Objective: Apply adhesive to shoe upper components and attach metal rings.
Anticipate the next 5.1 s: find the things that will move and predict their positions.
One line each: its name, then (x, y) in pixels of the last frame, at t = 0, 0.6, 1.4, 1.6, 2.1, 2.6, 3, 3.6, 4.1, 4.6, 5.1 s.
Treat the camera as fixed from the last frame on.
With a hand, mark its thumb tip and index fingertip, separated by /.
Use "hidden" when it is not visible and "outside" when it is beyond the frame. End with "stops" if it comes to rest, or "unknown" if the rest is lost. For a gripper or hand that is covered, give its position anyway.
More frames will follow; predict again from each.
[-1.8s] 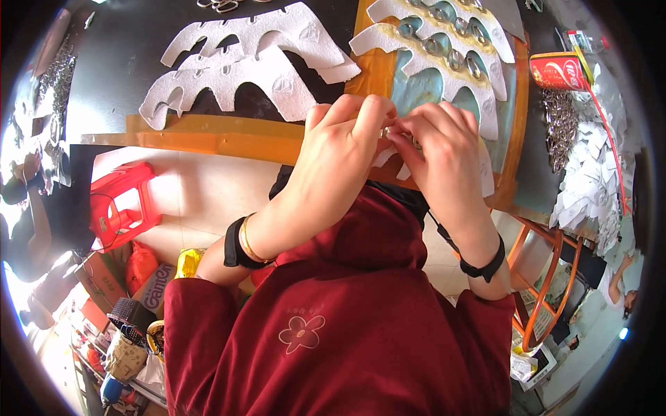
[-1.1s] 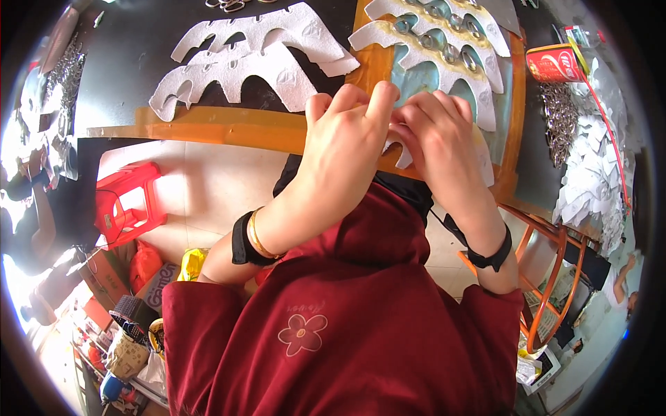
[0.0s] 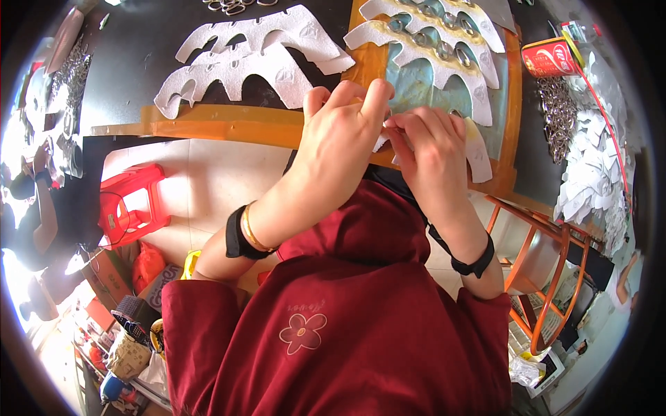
left hand: (375, 124)/(385, 94) (386, 105)/(389, 95) (371, 112)/(371, 109) (371, 112)/(372, 110) (366, 122)/(375, 115) (366, 111)/(375, 107) (371, 110)/(372, 105) (376, 108)/(384, 106) (352, 130)/(369, 125) (342, 138)/(367, 125) (347, 160)/(370, 140)
right hand: (392, 130)/(396, 127) (394, 133)/(396, 128) (392, 127)/(395, 124) (393, 132)/(395, 131) (397, 142)/(393, 133) (403, 132)/(405, 128) (393, 127)/(398, 127) (393, 145)/(389, 133) (392, 157)/(388, 139) (382, 161)/(384, 149) (387, 162)/(387, 149)

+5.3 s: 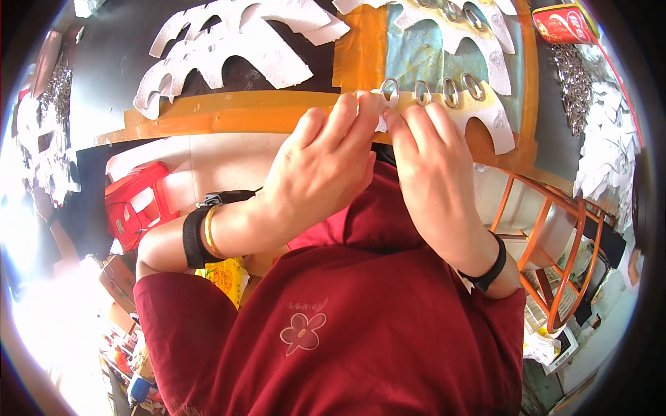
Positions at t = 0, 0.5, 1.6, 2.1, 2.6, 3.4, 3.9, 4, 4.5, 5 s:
left hand: (352, 151)/(367, 109) (353, 147)/(374, 125) (370, 103)/(374, 94) (370, 101)/(377, 92) (350, 149)/(383, 107) (369, 143)/(377, 113) (362, 132)/(380, 106) (362, 134)/(378, 108) (353, 130)/(379, 119) (355, 138)/(382, 125)
right hand: (398, 145)/(394, 123) (398, 141)/(396, 122) (389, 147)/(391, 131) (390, 146)/(388, 126) (398, 144)/(398, 127) (413, 111)/(415, 104) (427, 99)/(438, 102) (402, 101)/(422, 109) (408, 109)/(421, 112) (410, 110)/(424, 116)

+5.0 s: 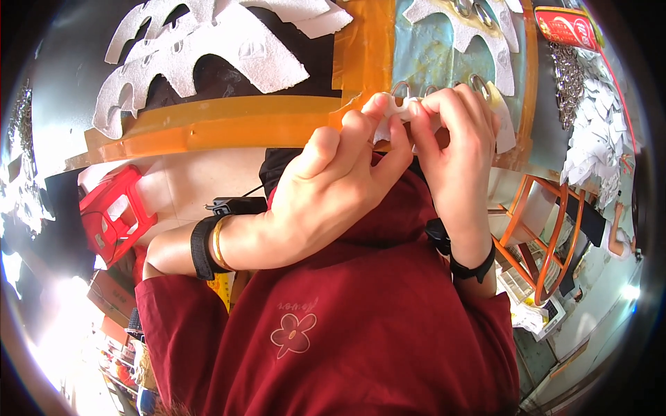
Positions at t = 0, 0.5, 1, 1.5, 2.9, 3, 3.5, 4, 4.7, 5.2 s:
left hand: (351, 141)/(380, 126) (343, 142)/(380, 130) (351, 143)/(380, 128) (357, 141)/(390, 118) (364, 107)/(370, 108) (371, 110)/(377, 110) (380, 115)/(380, 110) (382, 114)/(372, 122) (374, 105)/(370, 109) (363, 123)/(381, 111)
right hand: (411, 109)/(427, 116) (414, 110)/(431, 113) (413, 109)/(421, 104) (422, 108)/(435, 105) (411, 127)/(406, 106) (414, 126)/(414, 118) (409, 116)/(418, 114) (407, 114)/(421, 114) (405, 103)/(418, 106) (408, 127)/(416, 121)

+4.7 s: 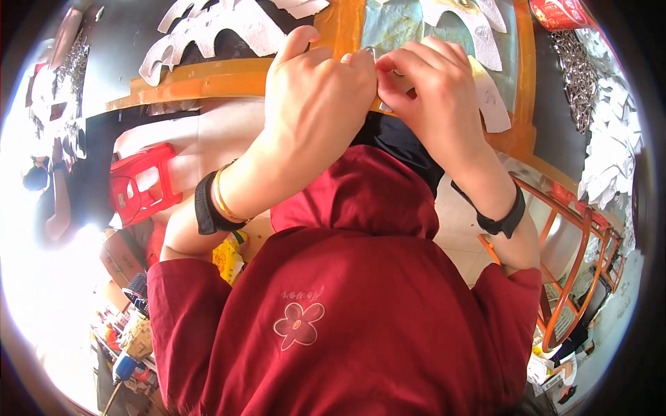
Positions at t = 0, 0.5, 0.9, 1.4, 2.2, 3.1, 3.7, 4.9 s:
white shoe upper piece with metal rings: (414, 79) (417, 83) (420, 83) (421, 83) (420, 88) (412, 77) (418, 83) (435, 81)
left hand: (357, 77)/(350, 77) (345, 91)/(361, 80) (333, 104)/(355, 87) (332, 109)/(365, 91) (329, 102)/(358, 76) (354, 89)/(348, 51) (354, 76)/(353, 65) (369, 89)/(381, 48)
right hand: (385, 75)/(395, 76) (388, 97)/(393, 88) (396, 108)/(390, 84) (397, 114)/(396, 93) (380, 114)/(382, 125) (396, 86)/(382, 62) (396, 84)/(389, 75) (414, 74)/(401, 62)

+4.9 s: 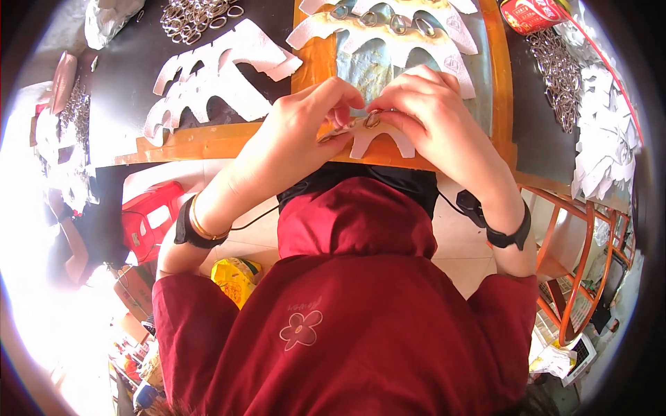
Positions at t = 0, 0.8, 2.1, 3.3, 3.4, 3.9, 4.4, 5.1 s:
white shoe upper piece with metal rings: (408, 121) (406, 125) (395, 120) (397, 117) (398, 118) (396, 121) (389, 124) (396, 115)
left hand: (348, 137)/(354, 98) (366, 117)/(358, 102) (362, 139)/(364, 98) (370, 124)/(364, 88) (368, 125)/(362, 86) (358, 130)/(362, 94) (365, 142)/(372, 103) (368, 126)/(373, 108)
right hand: (388, 117)/(376, 108) (390, 123)/(382, 113) (382, 110)/(385, 108) (378, 110)/(385, 105) (379, 111)/(384, 108) (382, 131)/(387, 122) (378, 140)/(382, 133) (386, 118)/(387, 113)

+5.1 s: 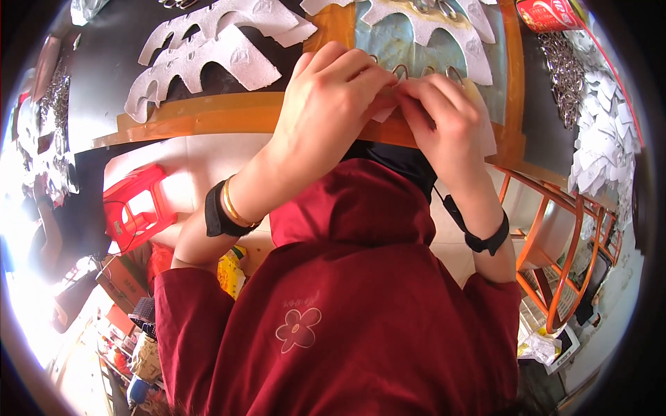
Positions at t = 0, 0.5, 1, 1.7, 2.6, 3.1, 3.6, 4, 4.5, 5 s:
left hand: (383, 102)/(391, 83) (386, 95)/(387, 75) (393, 78)/(390, 64) (375, 97)/(394, 86) (352, 102)/(377, 83) (357, 135)/(373, 91) (352, 133)/(392, 95) (345, 134)/(376, 98) (349, 131)/(382, 92) (349, 138)/(384, 93)
right hand: (402, 96)/(405, 91) (404, 106)/(403, 94) (404, 118)/(399, 98) (402, 121)/(398, 97) (404, 113)/(396, 98) (399, 117)/(397, 106) (404, 118)/(404, 110) (399, 97)/(415, 98) (417, 93)/(431, 97) (417, 92)/(435, 97)

